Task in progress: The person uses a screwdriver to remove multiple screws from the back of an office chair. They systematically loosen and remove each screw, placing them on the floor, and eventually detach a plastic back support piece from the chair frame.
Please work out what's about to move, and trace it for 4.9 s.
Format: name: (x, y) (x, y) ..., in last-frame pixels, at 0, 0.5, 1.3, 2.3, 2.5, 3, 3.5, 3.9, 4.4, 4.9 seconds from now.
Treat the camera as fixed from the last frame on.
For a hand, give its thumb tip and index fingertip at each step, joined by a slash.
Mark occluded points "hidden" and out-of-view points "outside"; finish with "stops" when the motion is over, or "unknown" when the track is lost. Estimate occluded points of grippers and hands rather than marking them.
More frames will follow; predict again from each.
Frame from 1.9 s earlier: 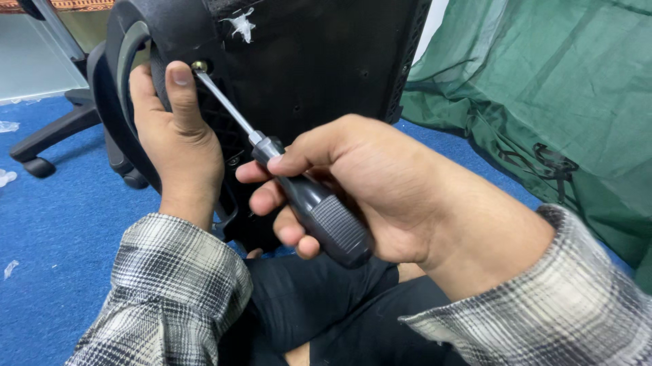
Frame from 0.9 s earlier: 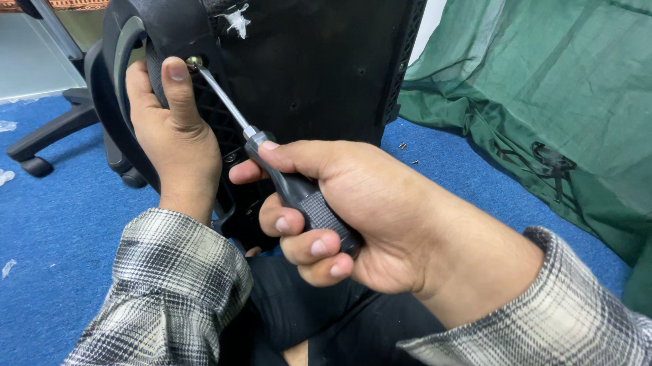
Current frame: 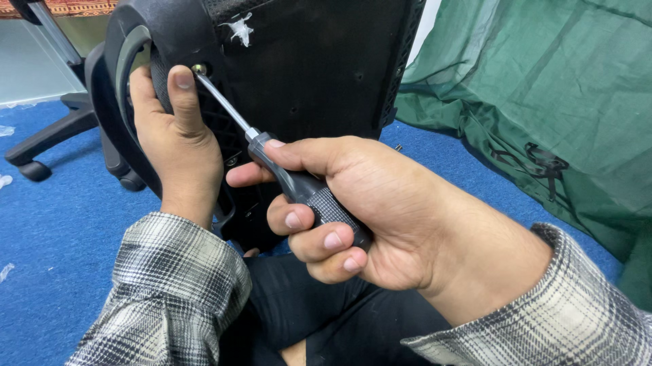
black-handled flathead screwdriver: (275, 161) (276, 160) (280, 163) (291, 160) (291, 165) (288, 163) (291, 158) (273, 162) (288, 162) (282, 163)
left hand: (184, 76)/(184, 74) (183, 74)/(184, 71) (184, 79)/(188, 84) (184, 81)/(190, 86) (179, 79)/(185, 73) (177, 77)/(190, 93) (178, 78)/(191, 95) (177, 76)/(189, 88) (183, 78)/(191, 85) (178, 79)/(183, 72)
right hand: (283, 146)/(240, 182) (283, 147)/(239, 183) (273, 151)/(245, 191) (292, 157)/(275, 196) (307, 164)/(293, 198) (282, 187)/(302, 207) (282, 142)/(261, 177) (269, 166)/(278, 197) (284, 179)/(291, 174) (273, 133)/(280, 180)

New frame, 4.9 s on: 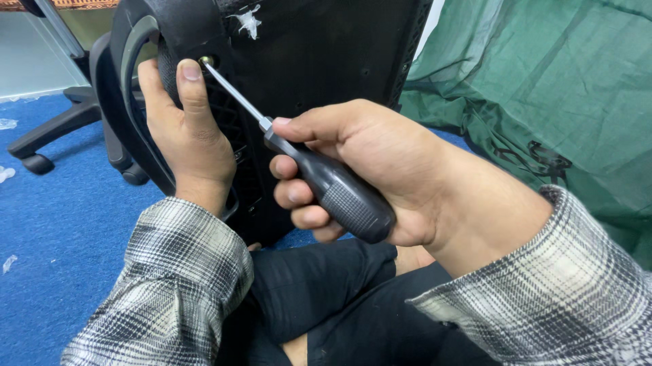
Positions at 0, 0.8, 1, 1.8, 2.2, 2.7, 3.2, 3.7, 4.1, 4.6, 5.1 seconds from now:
black-handled flathead screwdriver: (290, 149) (287, 154) (283, 157) (293, 154) (290, 156) (287, 155) (290, 157) (289, 154) (291, 151) (278, 158) (263, 162)
left hand: (187, 66)/(191, 61) (188, 64)/(190, 65) (189, 65)/(190, 61) (189, 67)/(189, 63) (192, 76)/(186, 56) (191, 69)/(189, 62) (189, 68)/(187, 60) (187, 75)/(184, 63) (191, 72)/(193, 74) stops
right hand: (281, 120)/(289, 166) (277, 127)/(267, 182) (276, 125)/(260, 182) (276, 137)/(274, 188) (275, 137)/(270, 188) (257, 127)/(259, 185) (269, 132)/(270, 189) (272, 131)/(274, 188) (261, 121)/(266, 183) (248, 148)/(258, 194) (265, 130)/(243, 176)

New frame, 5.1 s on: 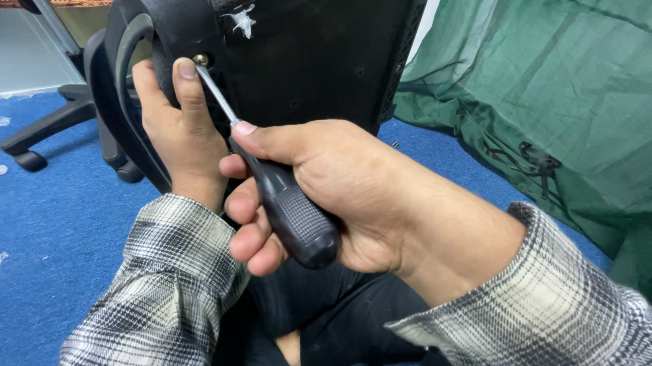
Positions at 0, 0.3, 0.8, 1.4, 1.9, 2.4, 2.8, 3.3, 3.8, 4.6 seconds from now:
black-handled flathead screwdriver: (257, 159) (261, 162) (276, 157) (283, 159) (294, 146) (318, 106) (253, 63) (243, 57) (254, 51) (245, 93)
brass screw with washer: (201, 60) (205, 62) (201, 65) (205, 66) (206, 64) (203, 63) (215, 61) (212, 59) (213, 57) (215, 54)
left hand: (183, 64)/(186, 75) (190, 66)/(185, 78) (187, 73)/(182, 78) (191, 68)/(186, 79) (190, 72)/(190, 83) (185, 66)/(190, 79) (199, 72)/(199, 66) (198, 70)/(199, 65) (196, 67)/(196, 61) (168, 61)/(210, 57)
right hand: (259, 127)/(236, 173) (253, 127)/(229, 173) (251, 130)/(248, 182) (256, 132)/(257, 182) (292, 155)/(308, 185) (264, 122)/(289, 139) (214, 65)/(224, 69) (210, 64)/(223, 70) (210, 60)/(219, 72) (207, 105)/(249, 62)

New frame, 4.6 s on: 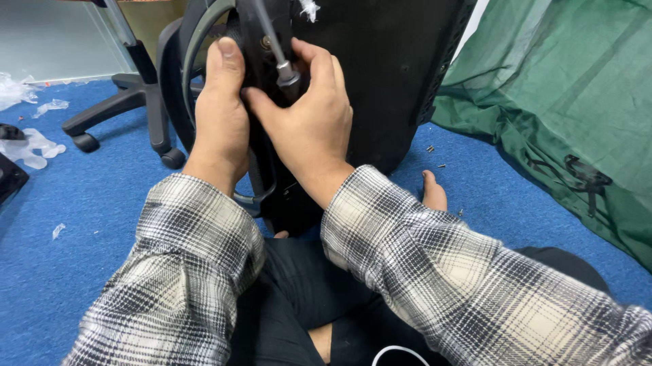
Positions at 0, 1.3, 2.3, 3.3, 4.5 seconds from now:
black-handled flathead screwdriver: (288, 79) (298, 59) (306, 33) (353, 174) (336, 176)
black office chair seat with armrests: (318, 79) (319, 76) (309, 75) (313, 82) (304, 91)
left hand: (219, 44)/(256, 42) (224, 41)/(250, 37) (305, 166)/(264, 120) (301, 138)/(231, 82) (294, 142)/(238, 94)
right hand: (251, 89)/(294, 48) (251, 83)/(294, 55) (256, 48)/(289, 26) (362, 196)/(351, 170) (357, 178)/(323, 191)

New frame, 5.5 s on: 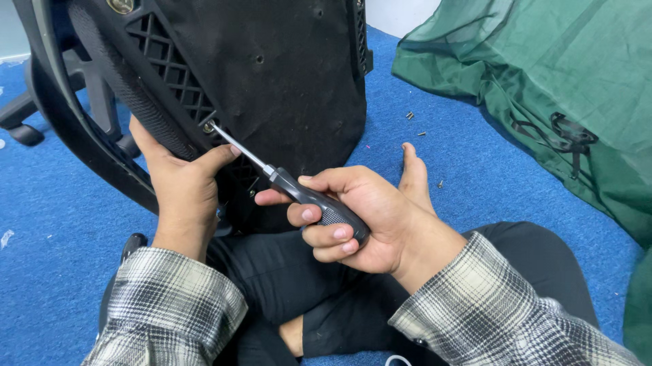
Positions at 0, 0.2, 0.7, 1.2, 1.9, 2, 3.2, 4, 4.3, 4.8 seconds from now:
black-handled flathead screwdriver: (284, 181) (289, 175) (295, 154) (290, 181) (304, 167) (301, 171) (305, 164) (308, 160) (306, 161) (312, 157)
black office chair seat with armrests: (236, 80) (237, 82) (243, 81) (245, 81) (246, 77) stops
small metal screw: (208, 126) (210, 128) (213, 129) (217, 129) (217, 127) (216, 127) (217, 125) (219, 123) stops
left hand: (231, 152)/(153, 95) (235, 149)/(154, 92) (238, 154)/(163, 100) (239, 154)/(167, 100) (230, 151)/(158, 94) (230, 149)/(157, 91) (230, 146)/(155, 93) (209, 134)/(162, 92) stops
right hand: (308, 180)/(265, 202) (310, 171)/(272, 194) (301, 159)/(306, 159) (308, 190)/(315, 200) (327, 183)/(331, 190) (318, 172)/(308, 196) (319, 188)/(342, 145) (332, 185)/(329, 167) (334, 163)/(347, 137) (327, 177)/(357, 150)

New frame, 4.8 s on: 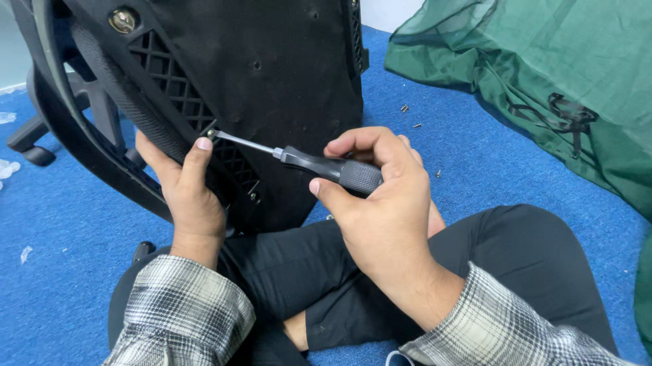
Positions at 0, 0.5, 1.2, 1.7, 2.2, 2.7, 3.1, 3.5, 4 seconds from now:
black-handled flathead screwdriver: (296, 159) (291, 163) (291, 165) (290, 170) (251, 207) (282, 198) (276, 192) (282, 186) (296, 133)
left hand: (202, 144)/(150, 109) (198, 140)/(149, 108) (200, 141)/(149, 108) (203, 144)/(152, 110) (201, 140)/(153, 112) (200, 139)/(145, 110) (208, 143)/(143, 115) (214, 143)/(146, 110) (221, 148)/(145, 114)
right hand: (313, 176)/(337, 149) (324, 160)/(328, 150) (312, 176)/(331, 154) (316, 188)/(324, 170) (249, 248)/(254, 239) (283, 221)/(282, 231) (282, 206)/(277, 204) (289, 196)/(284, 202) (265, 156)/(277, 166)

